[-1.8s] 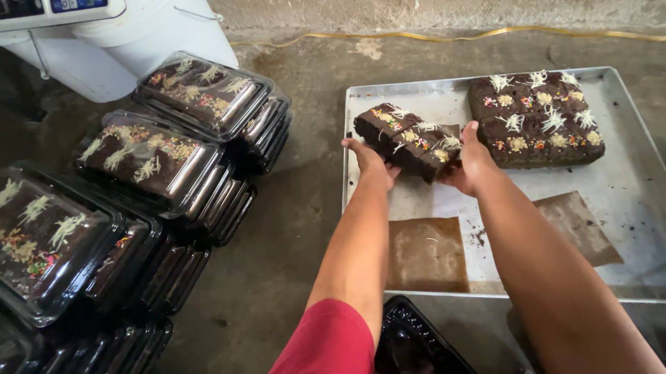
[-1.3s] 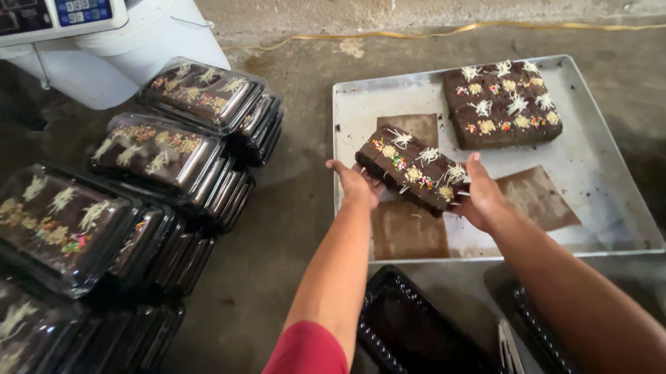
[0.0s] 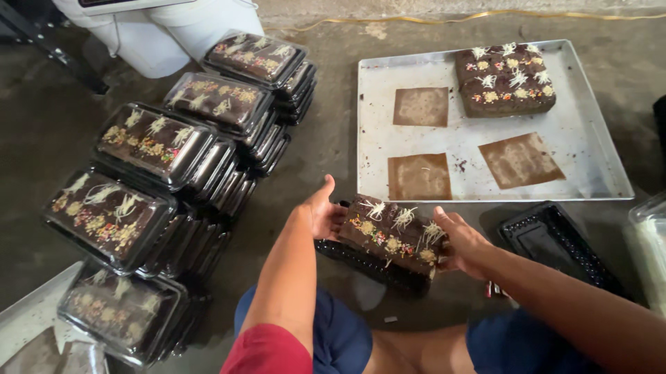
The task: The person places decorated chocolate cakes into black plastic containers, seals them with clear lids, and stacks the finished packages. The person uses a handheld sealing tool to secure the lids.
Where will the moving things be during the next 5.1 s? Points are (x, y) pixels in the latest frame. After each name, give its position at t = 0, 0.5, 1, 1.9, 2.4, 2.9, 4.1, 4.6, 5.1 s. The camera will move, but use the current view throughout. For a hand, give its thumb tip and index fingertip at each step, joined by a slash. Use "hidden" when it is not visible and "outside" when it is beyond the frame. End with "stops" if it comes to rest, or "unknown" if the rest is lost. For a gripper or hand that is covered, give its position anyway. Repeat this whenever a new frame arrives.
decorated chocolate cake: (391, 237) (376, 244) (406, 242) (415, 242) stops
left hand: (331, 172)/(358, 217) (328, 179)/(346, 223) (363, 192)/(357, 228) (354, 227)/(350, 238) (348, 239)/(350, 242) (352, 221)/(352, 233) (457, 148)/(441, 156) (412, 158)/(399, 163) (420, 147)/(429, 155)
right hand: (439, 210)/(433, 220) (421, 220)/(418, 230) (447, 205)/(460, 218) (461, 207)/(464, 224) (457, 210)/(460, 224) (458, 206)/(472, 215) (550, 127)/(568, 128) (635, 214)/(662, 191) (434, 215)/(447, 141)

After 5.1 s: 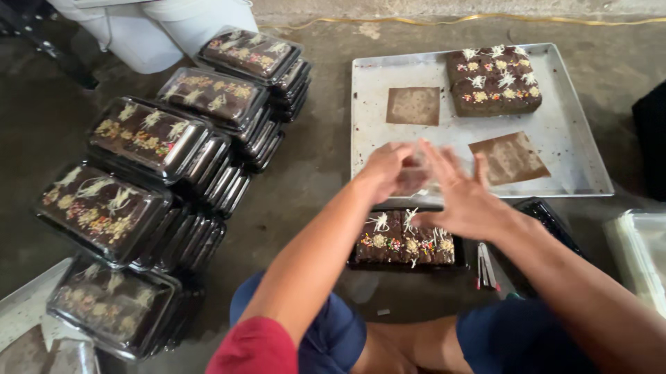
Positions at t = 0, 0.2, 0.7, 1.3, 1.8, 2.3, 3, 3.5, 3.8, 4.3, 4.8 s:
decorated chocolate cake: (406, 238) (406, 238) (406, 238) (406, 238) (406, 238) (402, 231) (398, 231) (394, 233) (384, 238) (392, 229) (382, 219)
black plastic container: (407, 243) (407, 243) (407, 243) (407, 243) (407, 243) (401, 239) (397, 240) (393, 241) (382, 244) (388, 236) (380, 225)
clear plastic lid: (427, 177) (426, 191) (409, 233) (406, 237) (406, 239) (400, 233) (395, 231) (391, 232) (380, 238) (380, 230) (375, 219)
red and silver stapler: (485, 267) (485, 267) (485, 267) (485, 267) (485, 267) (485, 267) (485, 267) (485, 267) (485, 267) (463, 251) (451, 245)
left hand: (413, 143)/(422, 151) (368, 177)/(372, 172) (368, 225)/(361, 224) (364, 231)/(355, 228) (356, 209)/(355, 212) (349, 239)/(344, 246) (332, 260)/(337, 263) (328, 258)/(330, 264) (334, 235)/(319, 197) (383, 267)/(387, 201) (377, 254)/(383, 191)
right hand: (427, 208)/(440, 137) (471, 178)/(495, 158) (460, 234)/(463, 239) (455, 240)/(466, 218) (458, 215)/(457, 214) (453, 241)/(453, 244) (450, 254)/(445, 247) (445, 260)/(445, 254) (450, 256)/(449, 255) (458, 241)/(460, 223) (448, 251)/(447, 243)

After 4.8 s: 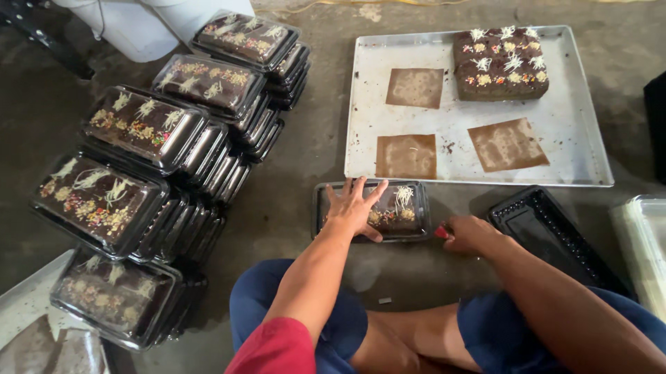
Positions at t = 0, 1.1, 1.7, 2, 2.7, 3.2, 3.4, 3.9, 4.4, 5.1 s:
decorated chocolate cake: (383, 210) (380, 209) (362, 224) (362, 223) (368, 224) (377, 211) (376, 210) (376, 212) (353, 217) (356, 217)
black plastic container: (381, 216) (378, 215) (363, 229) (362, 228) (366, 228) (375, 217) (374, 217) (375, 218) (354, 223) (356, 222)
clear plastic lid: (377, 209) (374, 209) (360, 223) (361, 222) (363, 221) (371, 211) (370, 211) (371, 212) (353, 217) (355, 216)
red and silver stapler: (454, 235) (444, 230) (431, 263) (429, 259) (449, 240) (444, 231) (442, 229) (440, 229) (430, 261) (418, 259)
left hand: (379, 244)/(385, 180) (387, 243)/(373, 178) (376, 208)/(312, 193) (375, 208)/(312, 196) (349, 254)/(376, 201) (389, 239)/(363, 183) (390, 240)/(364, 184) (387, 243)/(362, 185) (373, 209)/(314, 194) (376, 209)/(313, 194)
right hand: (451, 241)/(450, 233) (431, 216)/(431, 229) (410, 252)/(418, 266) (412, 250)/(415, 261) (425, 227)/(438, 248) (428, 214)/(432, 233) (428, 211)/(428, 226) (426, 210)/(428, 224) (409, 242)/(411, 253) (406, 245)/(407, 251)

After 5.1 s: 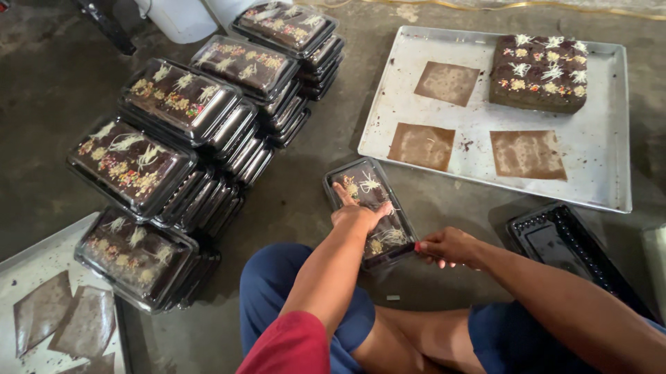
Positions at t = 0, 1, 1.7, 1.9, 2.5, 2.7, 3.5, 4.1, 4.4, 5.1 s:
decorated chocolate cake: (371, 211) (326, 174) (318, 178) stops
black plastic container: (371, 216) (327, 180) (317, 184) stops
clear plastic lid: (370, 210) (328, 173) (320, 178) stops
black plastic container: (572, 252) (572, 252) (498, 227) (487, 216) (466, 217) (462, 233) stops
decorated chocolate cake: (538, 85) (538, 85) (538, 85) (538, 85) (538, 85) (538, 85) (538, 85) (532, 91) (530, 109) (526, 137)
decorated chocolate cake: (541, 50) (541, 50) (541, 50) (541, 50) (541, 50) (541, 50) (541, 50) (534, 62) (530, 80) (523, 102)
left hand: (393, 206)/(331, 184) (324, 165)/(284, 182) (433, 226)/(423, 213) (429, 243)/(417, 234) (425, 212)/(408, 214) (435, 167)/(425, 162) (498, 77)/(472, 87) (490, 67)/(470, 93) (488, 84)/(467, 108) (477, 102)/(459, 126)
right hand: (420, 245)/(419, 252) (438, 234)/(439, 222) (443, 232)/(438, 225) (431, 233)/(424, 220) (483, 178)/(485, 175) (487, 184)/(496, 190) (594, 82)/(583, 104) (594, 81)/(569, 105) (592, 103)/(552, 125) (577, 129)/(545, 153)

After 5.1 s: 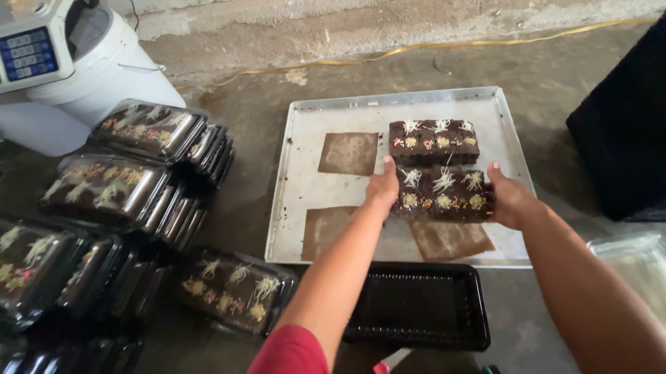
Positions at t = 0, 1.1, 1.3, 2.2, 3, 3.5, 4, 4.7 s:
decorated chocolate cake: (443, 194) (413, 310) (411, 308) (410, 300) (407, 302) (406, 302) (404, 302) (412, 300)
left hand: (389, 155)/(381, 178) (360, 262)/(358, 280) (358, 262)/(358, 282) (355, 259)/(355, 272) (357, 263)/(335, 270) (361, 267)/(330, 263) (362, 266)/(332, 259) (396, 208)/(415, 177)
right hand: (491, 163)/(471, 189) (465, 266)/(466, 287) (465, 263)/(465, 286) (457, 265)/(458, 277) (449, 269)/(459, 286) (448, 271)/(462, 269) (446, 271)/(467, 263) (423, 244)/(417, 215)

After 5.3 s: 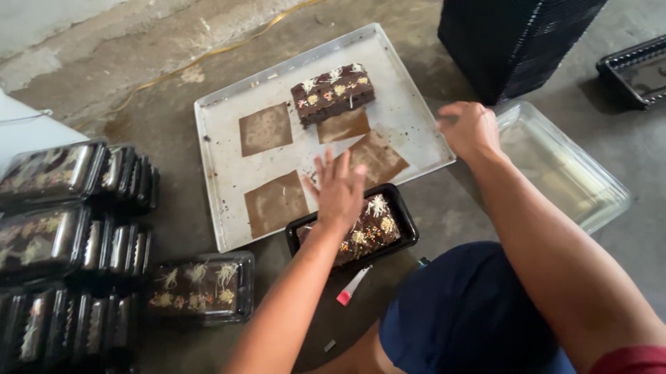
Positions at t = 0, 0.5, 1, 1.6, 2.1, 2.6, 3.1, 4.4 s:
stack of clear plastic lids: (557, 169) (557, 169) (557, 169) (557, 169) (533, 171) (534, 173) (495, 175) (497, 181)
left hand: (362, 166)/(347, 150) (354, 173)/(346, 166) (347, 176)/(344, 173) (350, 176)/(348, 173) (387, 174)/(380, 166) (474, 200)/(473, 160) (454, 204)/(447, 167) (474, 185)/(458, 145)
right hand: (437, 122)/(445, 110) (475, 155)/(485, 143) (488, 142)/(497, 137) (496, 144)/(495, 131) (494, 135)/(491, 121) (478, 147)/(481, 137) (486, 149)/(489, 139) (481, 155)/(479, 151)

